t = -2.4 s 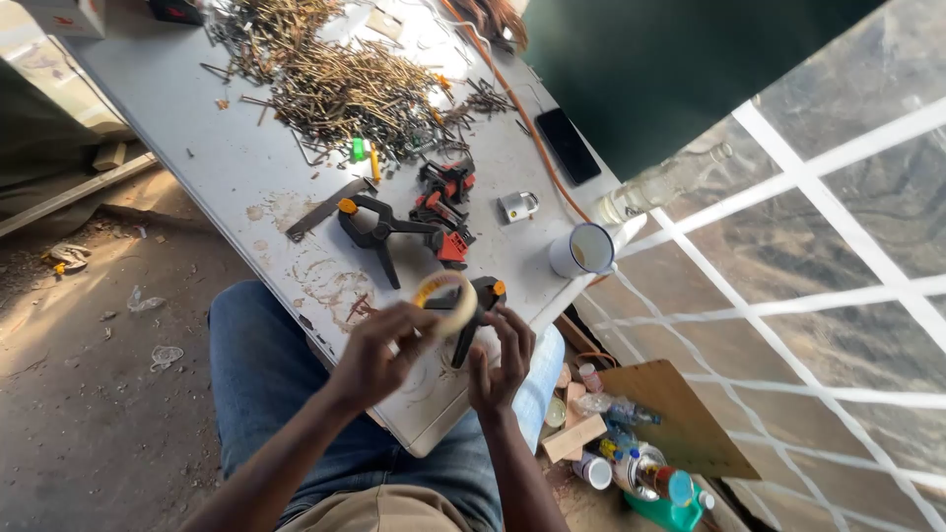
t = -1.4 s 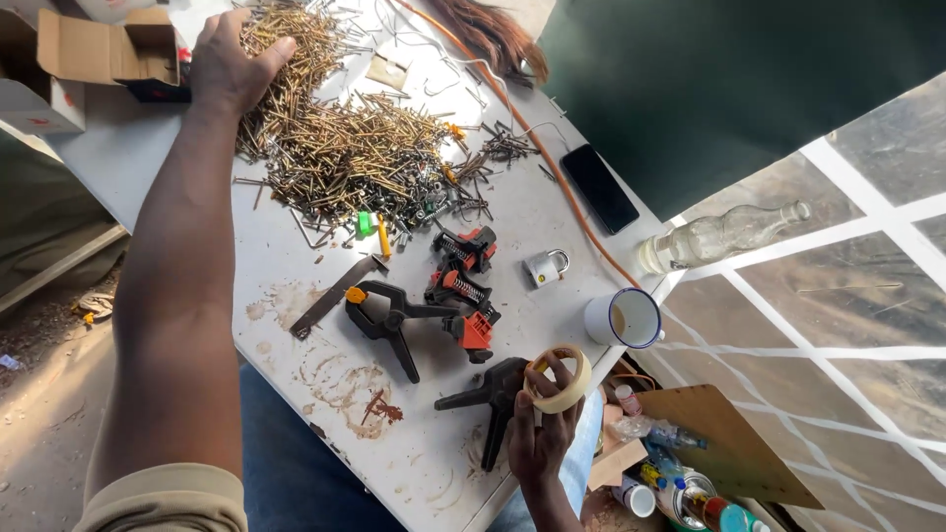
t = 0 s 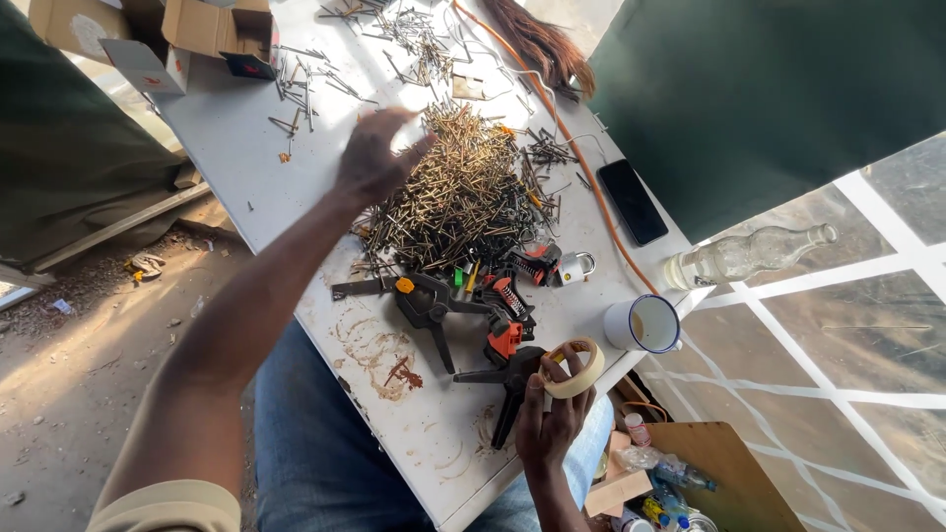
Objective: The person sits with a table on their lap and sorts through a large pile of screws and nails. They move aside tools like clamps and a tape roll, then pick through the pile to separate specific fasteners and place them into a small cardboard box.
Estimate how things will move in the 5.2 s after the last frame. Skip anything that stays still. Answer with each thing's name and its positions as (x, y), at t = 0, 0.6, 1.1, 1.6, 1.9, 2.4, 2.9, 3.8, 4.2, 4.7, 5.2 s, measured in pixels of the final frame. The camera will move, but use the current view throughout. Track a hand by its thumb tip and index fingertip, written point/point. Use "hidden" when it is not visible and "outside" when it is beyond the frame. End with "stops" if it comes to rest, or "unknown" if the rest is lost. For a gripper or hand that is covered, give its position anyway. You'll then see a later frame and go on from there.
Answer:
small open black and red cardboard box: (229, 35) (309, 55) (353, 70) (240, 70) stops
small flat tan square: (467, 87) (467, 87) (467, 87) (467, 87) (467, 87) (467, 87) (467, 87) (472, 95) (469, 100) (459, 107) (469, 115)
left hand: (434, 139)/(417, 116) (328, 97)/(325, 88) (346, 112)/(361, 112) (254, 94)/(263, 92) (364, 177)/(354, 145) (370, 13)/outside (414, 51)/(403, 38) (451, 87)/(461, 85) (444, 130)/(451, 127) (430, 53)/(450, 34) (485, 84)/(490, 86)

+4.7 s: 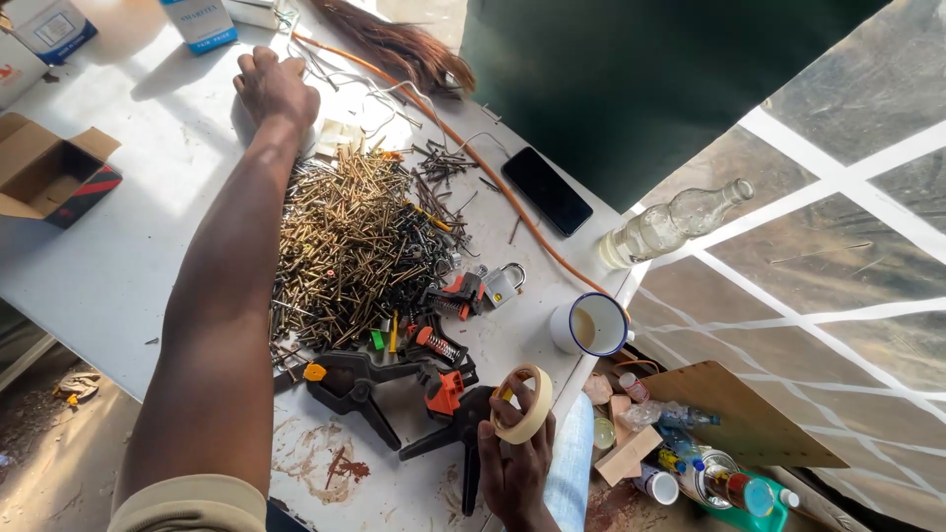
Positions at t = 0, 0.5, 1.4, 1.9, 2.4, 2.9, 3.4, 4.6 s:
small flat tan square: (338, 139) (352, 145) (337, 176) stops
left hand: (283, 91)/(301, 62) (353, 110)/(361, 109) (272, 72)/(262, 50) (259, 96)/(250, 102) (417, 140)/(406, 132) (400, 151)/(387, 168) (367, 135)/(372, 156) (433, 147)/(440, 146)

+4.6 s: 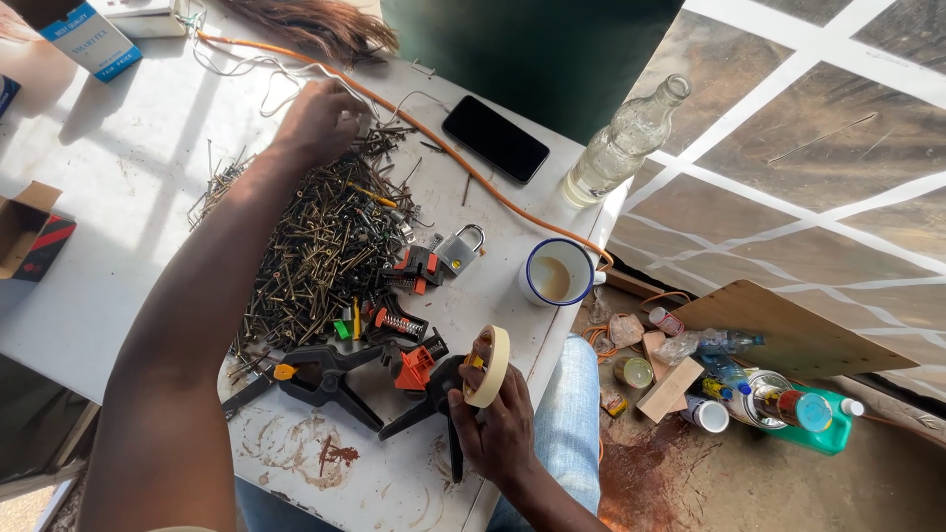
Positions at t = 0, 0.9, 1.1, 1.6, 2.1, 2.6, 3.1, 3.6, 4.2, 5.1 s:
masking tape roll: (486, 366) (484, 368) (487, 370) (487, 367) (489, 368) (493, 370) (492, 376) (487, 378) (481, 388) (475, 382)
pile of screws and nails: (322, 251) (291, 247) stops
orange and black corner clamp: (414, 269) (414, 269) (414, 269) (414, 269) (414, 269) (414, 269) (428, 289) (381, 307) (280, 261) (89, 175)
orange and black corner clamp: (399, 322) (399, 322) (399, 322) (399, 322) (399, 322) (399, 322) (399, 322) (399, 322) (403, 304) (108, 202)
left hand: (360, 118)/(369, 116) (415, 160)/(418, 137) (420, 157)/(424, 145) (440, 195)/(442, 188) (461, 192)/(455, 191) (433, 221)/(432, 222) (442, 322)/(432, 284) (370, 304)/(358, 313) (385, 283)/(386, 279) (11, 167)/(59, 176)
right hand: (455, 394)/(461, 370) (454, 399)/(464, 376) (457, 399)/(465, 376) (457, 398)/(467, 375) (459, 398)/(466, 378) (465, 399)/(472, 379) (457, 408)/(466, 388) (452, 407)/(461, 388) (443, 417)/(455, 398) (443, 404)/(447, 387)

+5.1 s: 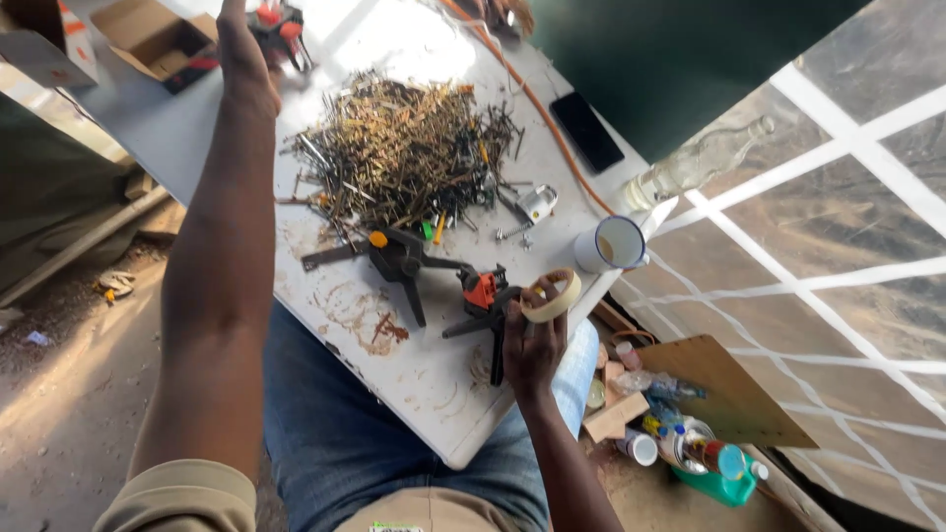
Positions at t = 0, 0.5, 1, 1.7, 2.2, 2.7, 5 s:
masking tape roll: (550, 294) (549, 295) (551, 288) (513, 271) (513, 271) (513, 271) (516, 257)
black spring clamp with orange tips: (401, 260) (399, 259) (357, 266) (373, 343) (395, 386) (338, 392) hidden
black spring clamp with orange tips: (498, 318) (498, 318) (498, 318) (496, 324) (464, 368) (381, 385) (367, 21)
left hand: outside/(261, 10) (428, 288)/(384, 259) (349, 308)/(323, 276) (363, 376)/(372, 318) (388, 382)/(413, 359) (345, 410)/(357, 354) unknown
right hand: (518, 305)/(524, 293) (516, 303)/(521, 296) (531, 308)/(531, 304) (498, 356)/(532, 318) (486, 404)/(494, 354) (426, 350)/(445, 305) (500, 277)/(507, 275)

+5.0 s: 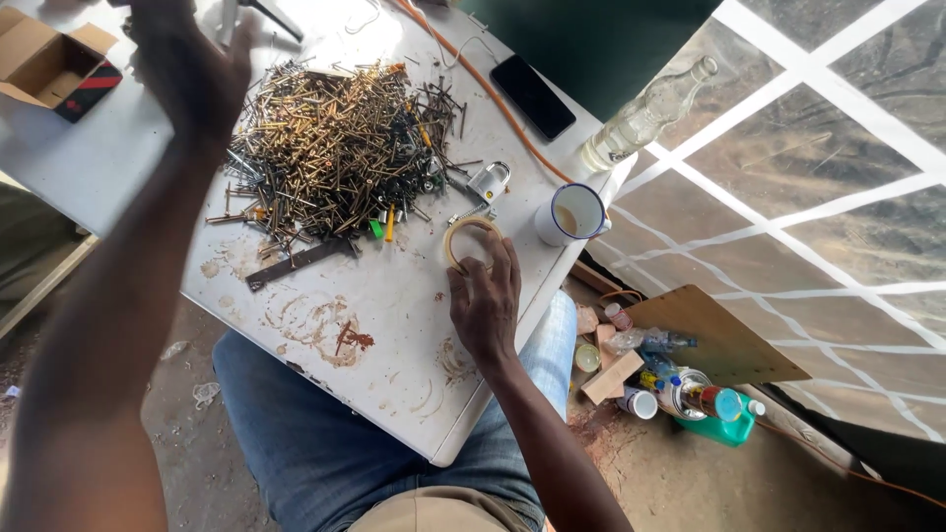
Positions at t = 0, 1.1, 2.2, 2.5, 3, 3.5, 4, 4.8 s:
masking tape roll: (473, 244) (121, 100) stops
pile of screws and nails: (333, 151) (333, 151) (382, 203) stops
silver padlock: (489, 182) (482, 178) (486, 193) (479, 197) (491, 201) (386, 154) (289, 111) (289, 111)
right hand: (453, 270)/(461, 267) (467, 190)/(481, 164) (474, 187)/(484, 177) (469, 192)/(481, 181) (477, 192)/(490, 181) (339, 84)/(359, 90) (554, 262)/(561, 263) (465, 95)/(475, 77)

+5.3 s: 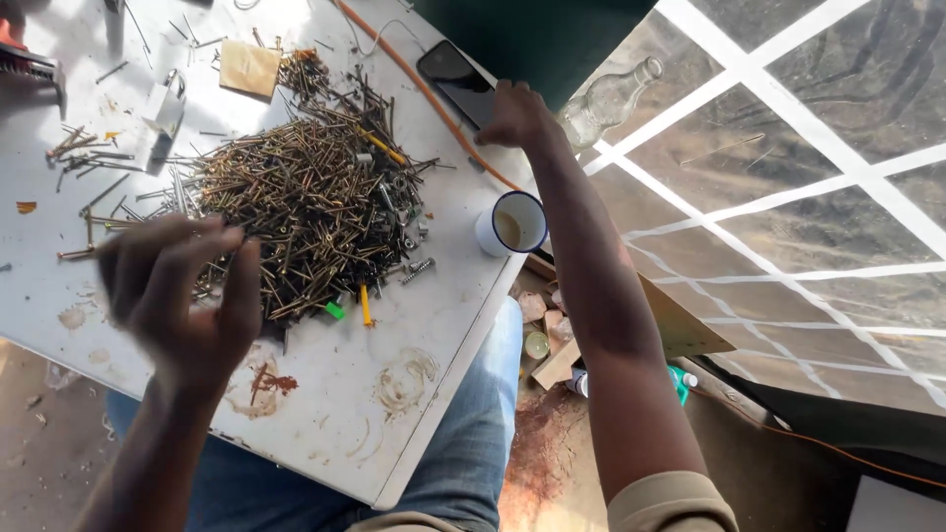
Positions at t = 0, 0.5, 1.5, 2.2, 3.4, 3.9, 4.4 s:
left hand: (250, 235)/(239, 248) (389, 51)/(400, 32) (380, 103)/(386, 46) (168, 310)/(123, 302) (250, 290)/(193, 264) unknown
right hand: (474, 145)/(497, 99) (475, 149)/(490, 102) (474, 146)/(487, 105) (346, 238)/(374, 183) (351, 241)/(375, 192) (358, 225)/(379, 186) (365, 234)/(383, 202)

